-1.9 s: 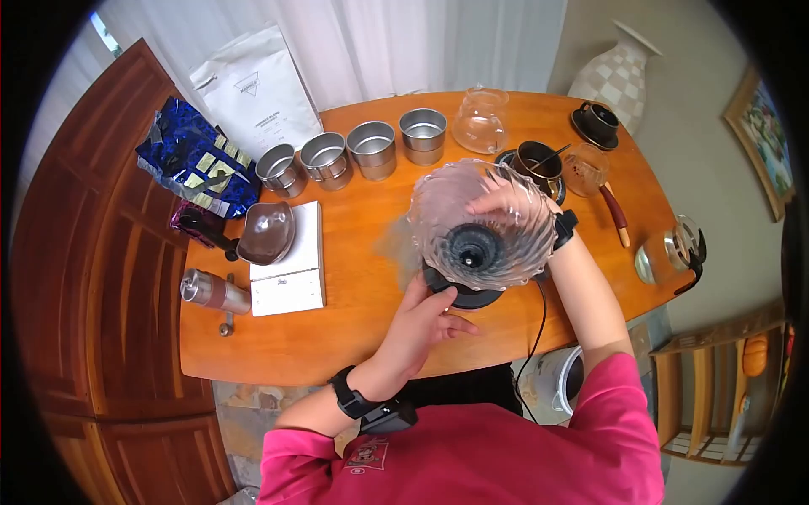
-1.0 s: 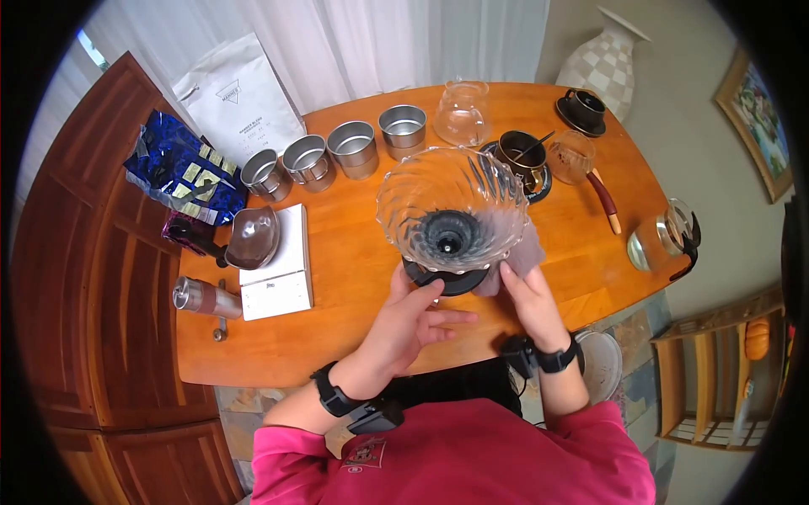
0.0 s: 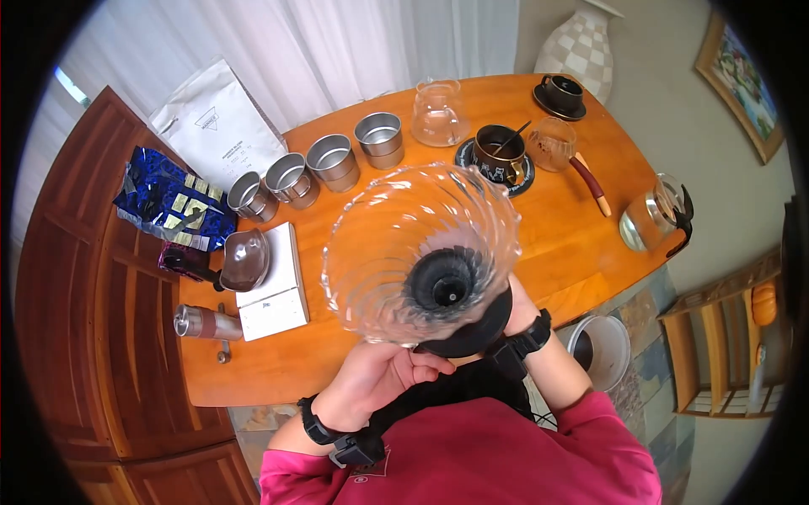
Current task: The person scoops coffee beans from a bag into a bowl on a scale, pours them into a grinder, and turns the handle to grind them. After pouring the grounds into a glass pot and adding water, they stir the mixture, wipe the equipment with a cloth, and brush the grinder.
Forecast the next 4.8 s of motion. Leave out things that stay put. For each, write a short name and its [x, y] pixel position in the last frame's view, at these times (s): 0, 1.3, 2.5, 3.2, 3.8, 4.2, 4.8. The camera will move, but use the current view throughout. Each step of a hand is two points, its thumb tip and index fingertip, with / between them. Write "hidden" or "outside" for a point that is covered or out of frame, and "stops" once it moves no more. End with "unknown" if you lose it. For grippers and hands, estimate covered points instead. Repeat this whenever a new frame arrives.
ribbed glass coffee dripper with black base: [432, 268] [415, 215] [425, 222] [417, 224] [432, 176] [522, 26] [512, 38]
small steel cup with handle: hidden hidden hidden [452, 291] [467, 267] [514, 113] [505, 93]
mauve cleaning cloth: [458, 246] [483, 295] [468, 296] [489, 281] [511, 267] stops
left hand: [406, 327]/[432, 312] [420, 274]/[413, 254] [445, 283]/[433, 248] [450, 287]/[438, 247] [463, 265]/[451, 219] [527, 116]/[527, 90] [485, 75]/[491, 63]
right hand: [476, 272]/[453, 260] [471, 326]/[469, 297] [439, 311]/[454, 285] [481, 296]/[486, 265] [473, 281]/[472, 273] [542, 101]/[539, 114] [527, 86]/[525, 87]

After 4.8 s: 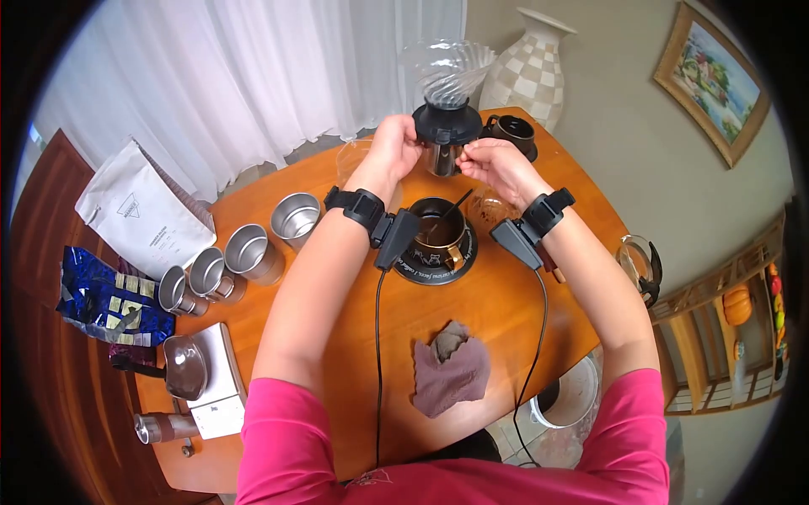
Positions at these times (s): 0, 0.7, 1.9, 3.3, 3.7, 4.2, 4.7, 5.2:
ribbed glass coffee dripper with black base: [447, 91] [444, 116] stops
small steel cup with handle: [440, 158] [435, 176] [436, 169] stops
mauve cleaning cloth: [450, 371] [450, 371] [450, 371] [495, 371] [563, 332] [511, 369] [490, 366] [489, 366]
left hand: [417, 136]/[424, 119] [428, 139]/[429, 138] [410, 385]/[402, 353] [471, 377]/[467, 364] [504, 406]/[521, 355] [488, 364]/[489, 359] [446, 390]/[434, 352] [446, 387]/[450, 363]
right hand: [467, 147]/[464, 150] [455, 169]/[451, 173] [479, 334]/[475, 317] [535, 379]/[529, 350] [615, 328]/[612, 264] [548, 353]/[547, 337] [535, 348]/[539, 317] [519, 327]/[512, 307]

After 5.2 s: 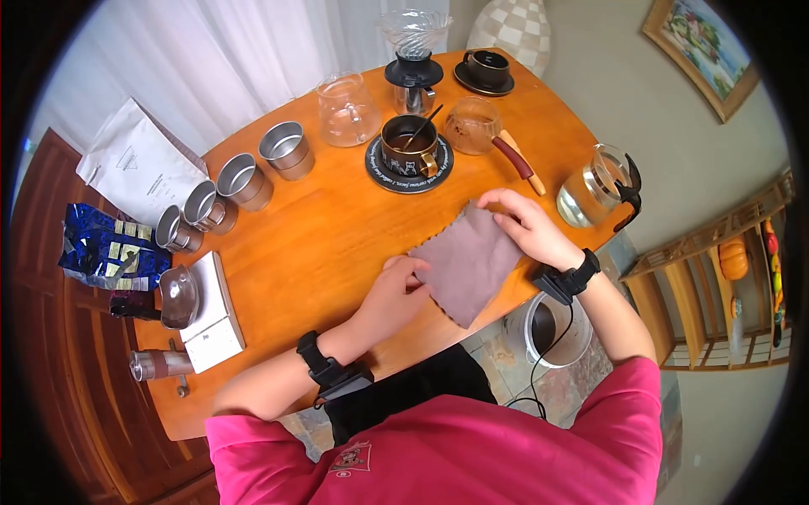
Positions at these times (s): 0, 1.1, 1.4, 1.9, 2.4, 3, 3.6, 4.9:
mauve cleaning cloth: [466, 263] [490, 225] [459, 239] stops
wooden-handled brush: [522, 160] [535, 159] [540, 126] [217, 287] [176, 367] [234, 312] [294, 265] [263, 273]
steel hand grinder with brown sleeve: [161, 364] [161, 364] [161, 364] [161, 364] [156, 360] [231, 342] [283, 297] [276, 295]
round steel grinder lid: [135, 365] [135, 365] [135, 365] [135, 365] [142, 356] [218, 347] [257, 304] [347, 264]
left hand: [425, 289]/[429, 264] [499, 281]/[503, 235] [412, 331]/[415, 276] [157, 373]/[130, 382] [164, 355]/[145, 355] [257, 347]/[212, 314] [309, 312]/[275, 270] [299, 311]/[259, 275]
right hand: [493, 222]/[484, 202] [543, 178]/[539, 167] [529, 177]/[541, 159] [265, 294]/[252, 280] [181, 379]/[168, 370] [220, 377]/[193, 337] [263, 333]/[245, 294] [289, 260]/[275, 229]

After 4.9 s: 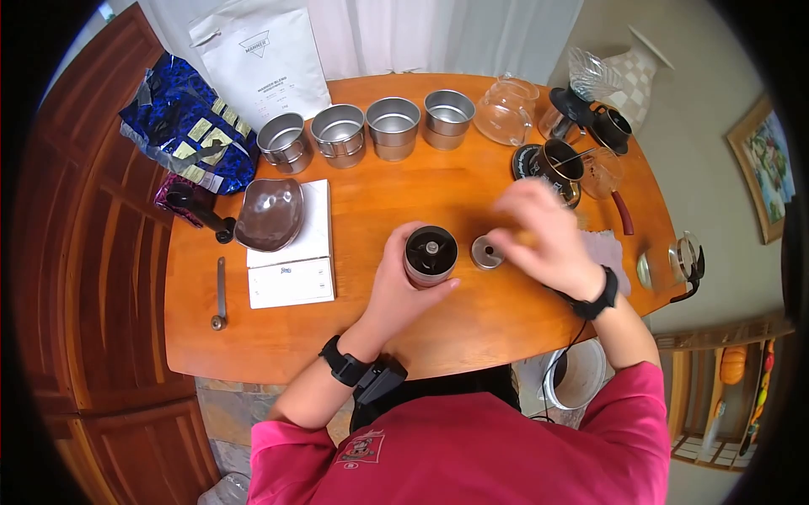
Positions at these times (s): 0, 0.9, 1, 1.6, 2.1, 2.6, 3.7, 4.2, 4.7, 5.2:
wooden-handled brush: [528, 236] [521, 212] [521, 210] [531, 220] [514, 204] [582, 220] [637, 195] [621, 205] [631, 229] [631, 229]
right hand: [521, 232]/[528, 199] [516, 219]/[532, 170] [525, 203]/[545, 156] [498, 246]/[519, 206] [497, 185]/[519, 157] [553, 214]/[581, 192] [648, 211]/[652, 207] [625, 231]/[630, 228] [545, 244]/[549, 214] [487, 270]/[478, 240]

